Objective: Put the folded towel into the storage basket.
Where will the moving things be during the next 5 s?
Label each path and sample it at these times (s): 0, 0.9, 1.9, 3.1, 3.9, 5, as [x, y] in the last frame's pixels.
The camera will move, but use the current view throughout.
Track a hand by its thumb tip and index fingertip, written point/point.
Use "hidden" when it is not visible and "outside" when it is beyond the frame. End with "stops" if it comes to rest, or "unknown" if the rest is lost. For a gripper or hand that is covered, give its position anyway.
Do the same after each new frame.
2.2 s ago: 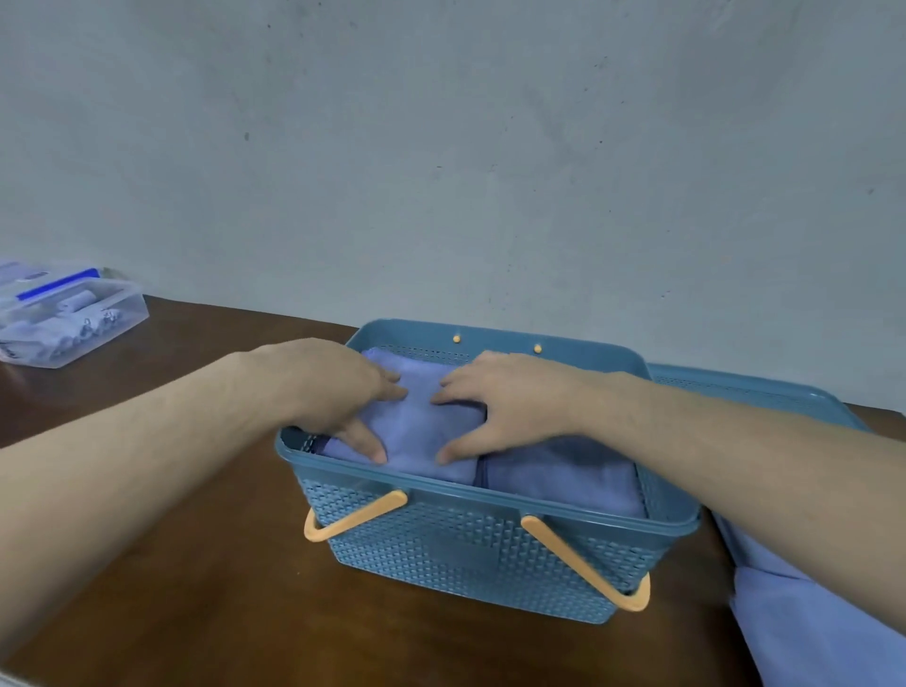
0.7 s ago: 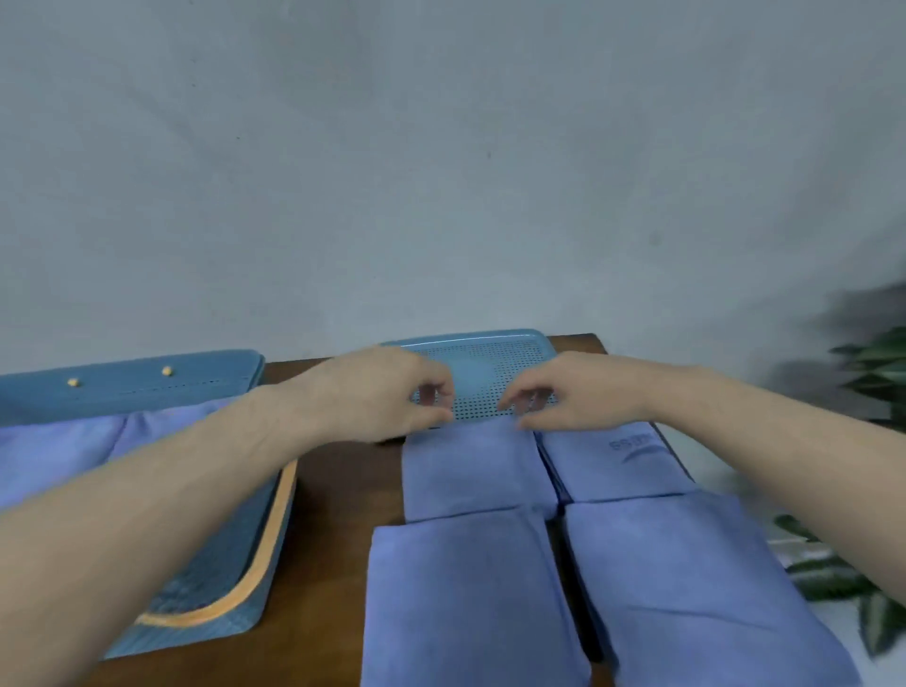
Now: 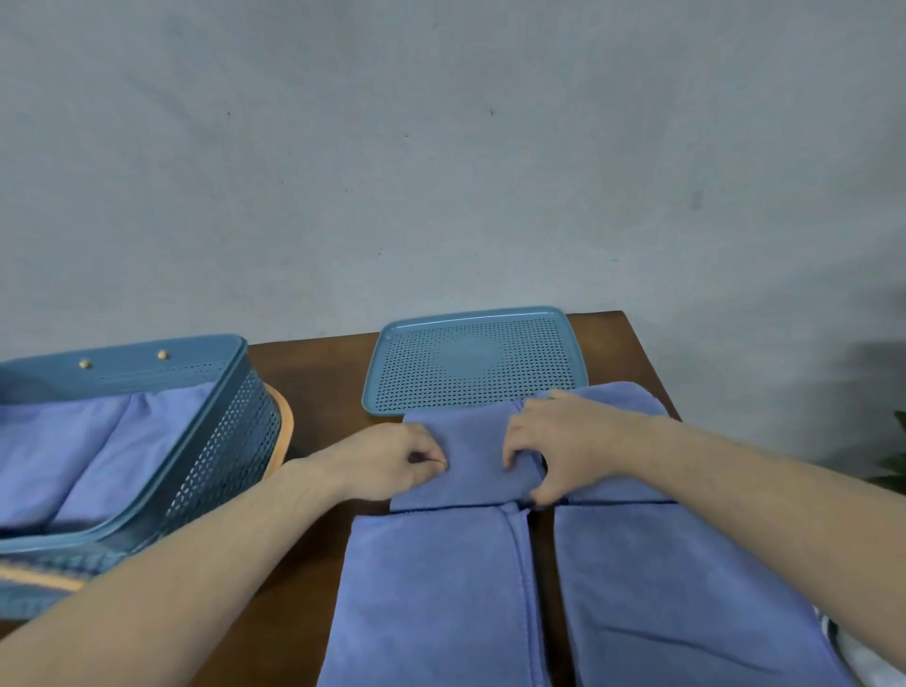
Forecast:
folded blue towel: [467, 456] [465, 383] [378, 328] [36, 443] [59, 470] hidden
left hand: [439, 466]/[438, 474] [433, 365]/[418, 357] [334, 301]/[340, 235] outside/[10, 404] outside/[65, 410] [343, 333]/[350, 335]
right hand: [523, 497]/[506, 463] [483, 376]/[497, 370] [426, 276]/[366, 319] [31, 434]/[21, 417] [2, 513]/[45, 433] [428, 384]/[417, 366]

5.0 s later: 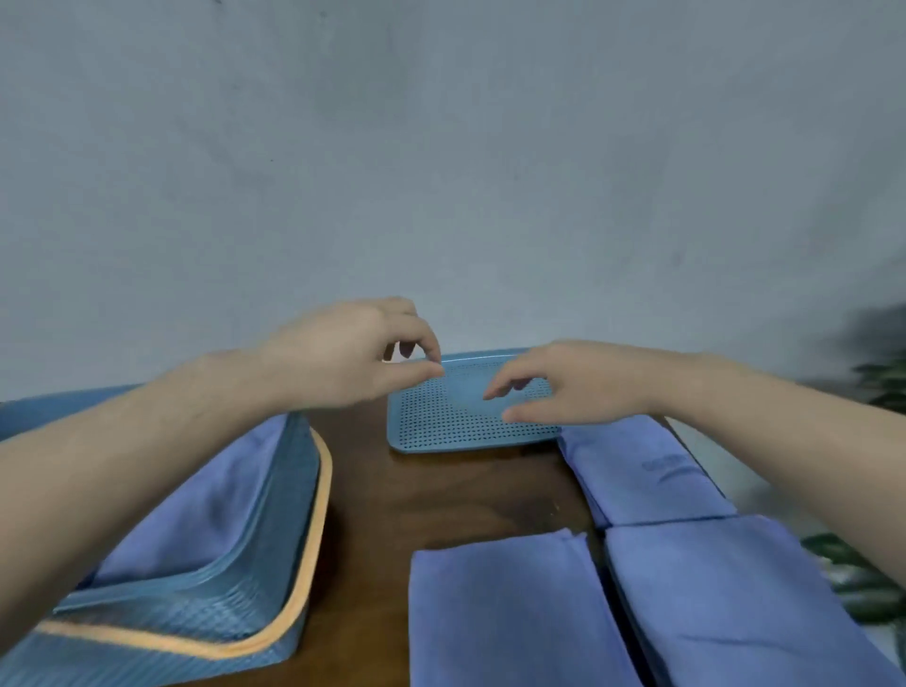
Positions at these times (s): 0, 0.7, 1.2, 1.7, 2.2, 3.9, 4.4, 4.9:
blue towel with YOGA print: [640, 472] [652, 473] [677, 413] [560, 378] [279, 371] [210, 509] [198, 491] [198, 491]
left hand: [446, 365]/[435, 368] [646, 440]/[643, 438] [654, 361]/[643, 377] [530, 362]/[515, 350] [255, 380]/[227, 334] [171, 555]/[217, 486] [282, 426]/[283, 424] [591, 506]/[577, 495]
right hand: [504, 413]/[484, 398] [683, 461]/[666, 417] [667, 377]/[650, 325] [574, 353]/[538, 378] [327, 350]/[315, 336] unknown

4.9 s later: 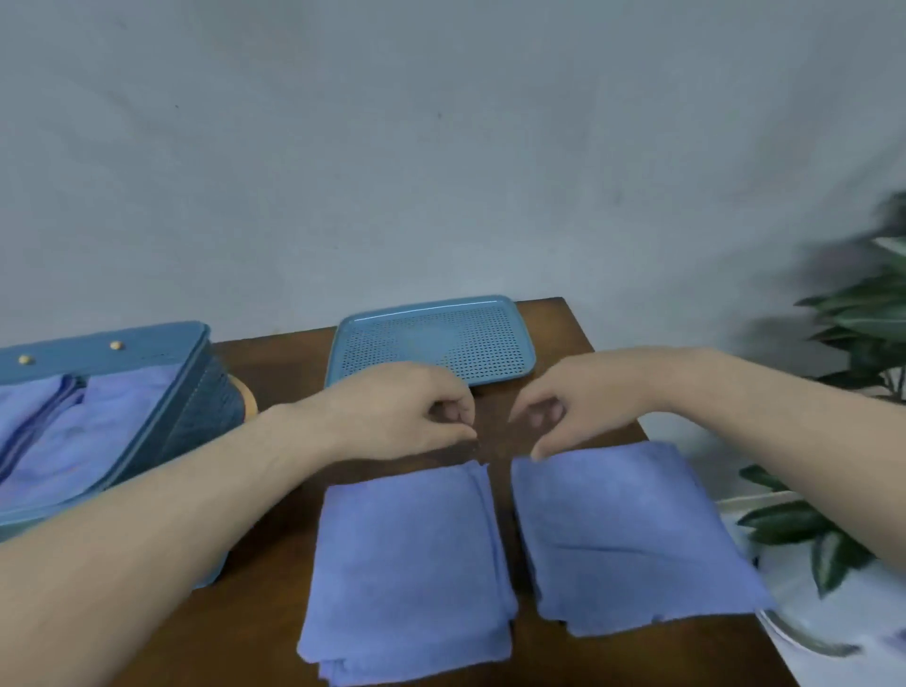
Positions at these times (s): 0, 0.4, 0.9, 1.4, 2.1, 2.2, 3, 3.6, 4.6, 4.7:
folded blue towel: [630, 535] [630, 535] [618, 508] [554, 389] [259, 325] [204, 326] outside outside outside outside
left hand: [477, 435]/[468, 426] [611, 615]/[601, 543] [572, 496]/[587, 493] [551, 322]/[547, 358] [188, 250]/[235, 272] [113, 247]/[169, 270] outside outside outside/[5, 406] outside/[34, 395]
right hand: [531, 457]/[506, 424] [609, 487]/[587, 466] [642, 534]/[609, 490] [560, 363]/[567, 358] [262, 261]/[241, 283] [209, 278]/[191, 283] outside outside outside/[21, 362] [53, 390]/[67, 364]

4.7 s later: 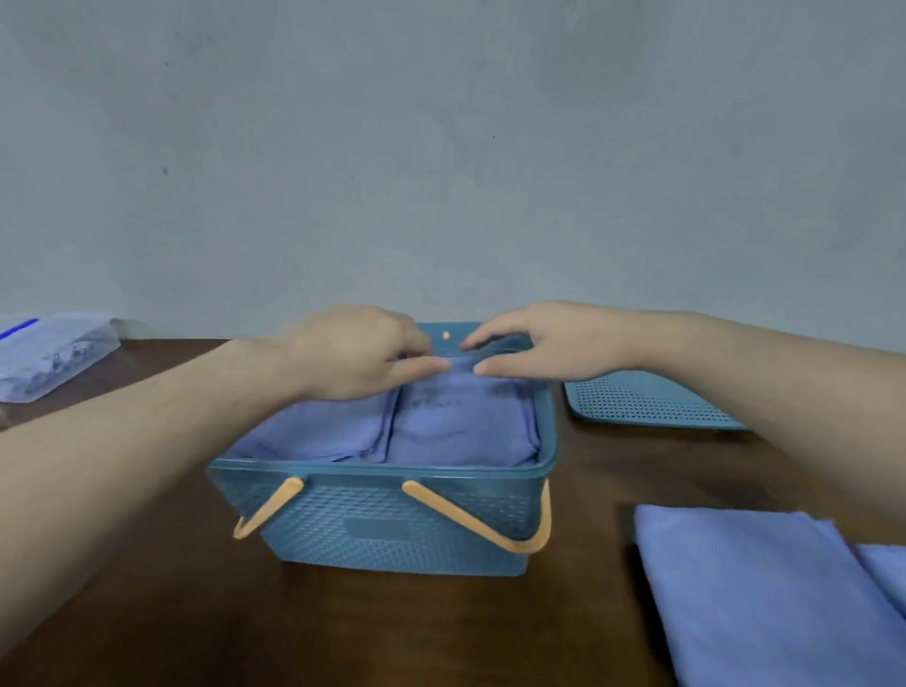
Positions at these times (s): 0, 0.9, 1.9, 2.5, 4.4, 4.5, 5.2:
folded blue towel: [764, 598] [779, 618] [776, 452] [676, 359] [452, 425] [456, 422] [479, 405]
left hand: [453, 362]/[430, 370] outside/[807, 629] [792, 447]/[752, 440] [667, 344]/[663, 350] unknown
right hand: [477, 369]/[461, 348] outside/[867, 631] [891, 551]/[848, 505] [747, 340]/[707, 332] [494, 461]/[490, 417] [487, 465]/[484, 414] [864, 539]/[820, 510]

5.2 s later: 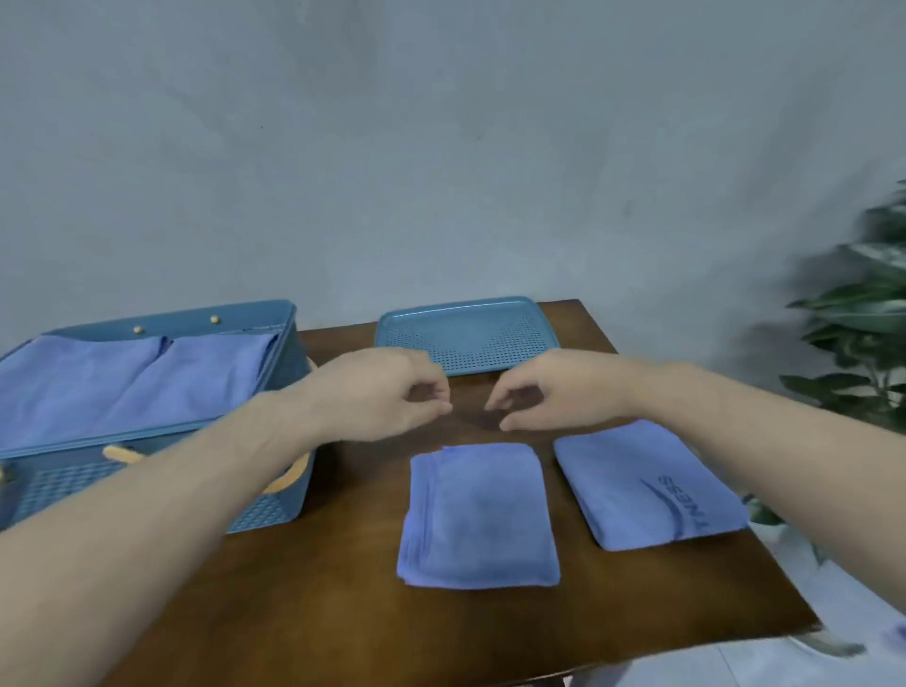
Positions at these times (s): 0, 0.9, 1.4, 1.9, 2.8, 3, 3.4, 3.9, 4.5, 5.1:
blue towel with FITNESS print: [648, 484] [604, 445] [584, 462] [519, 382] [215, 347] [216, 379] [223, 384] [217, 396] [191, 387] [191, 387]
left hand: [450, 404]/[446, 404] [632, 447]/[612, 475] [599, 421]/[607, 406] [503, 339]/[483, 316] [152, 335]/[176, 308] [156, 370]/[181, 340] [155, 395]/[204, 352] [183, 442]/[218, 360] [263, 332]/[269, 328] [466, 488]/[430, 471]
right hand: [503, 427]/[489, 413] [657, 471]/[659, 467] [639, 434]/[643, 409] [551, 332]/[536, 327] [224, 310]/[213, 300] [216, 350]/[209, 338] [215, 369]/[234, 348] [235, 432]/[267, 389] [270, 360]/[267, 339] [508, 483]/[484, 445]

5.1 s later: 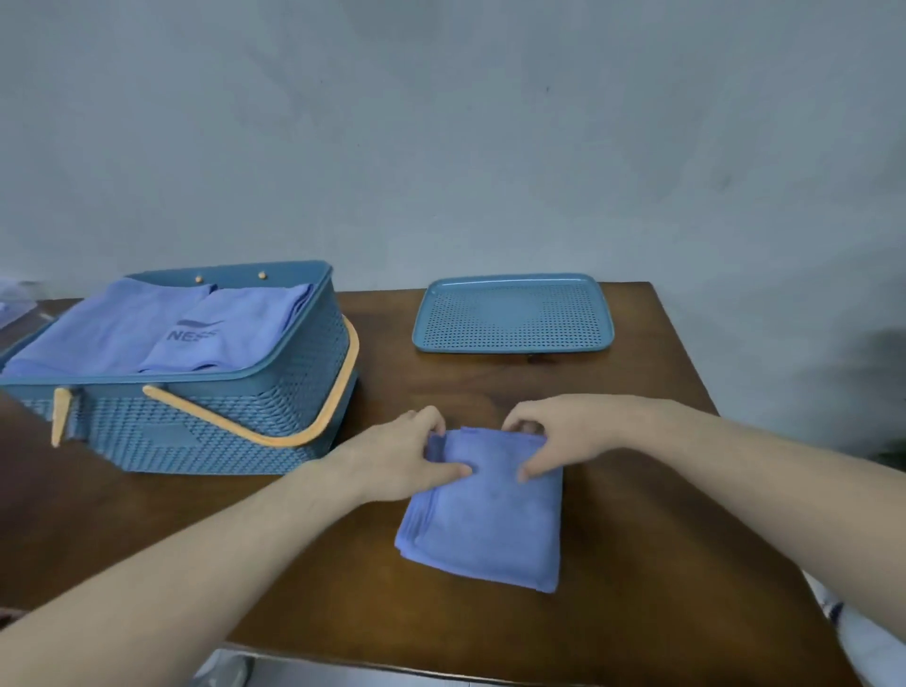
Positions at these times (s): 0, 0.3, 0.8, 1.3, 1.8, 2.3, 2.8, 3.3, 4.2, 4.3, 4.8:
folded blue towel: [484, 507] [487, 512] [456, 437] [440, 302] [303, 241] [142, 309] [131, 334] [155, 348] stops
left hand: [472, 473]/[440, 449] [469, 507]/[440, 441] [447, 408]/[440, 370] [386, 246]/[379, 251] [265, 208]/[261, 200] [120, 277]/[127, 242] [111, 337]/[133, 290] [131, 364]/[156, 312] [244, 260]/[250, 265] [305, 254]/[303, 262] [495, 343]/[498, 323]
right hand: [519, 475]/[503, 431] [519, 492]/[503, 427] [454, 412]/[465, 388] [446, 266]/[436, 256] [306, 205]/[317, 202] [154, 290]/[167, 274] [110, 335]/[145, 295] [148, 370]/[175, 312] [252, 275]/[244, 246] [316, 276]/[305, 255] [544, 342]/[541, 336]

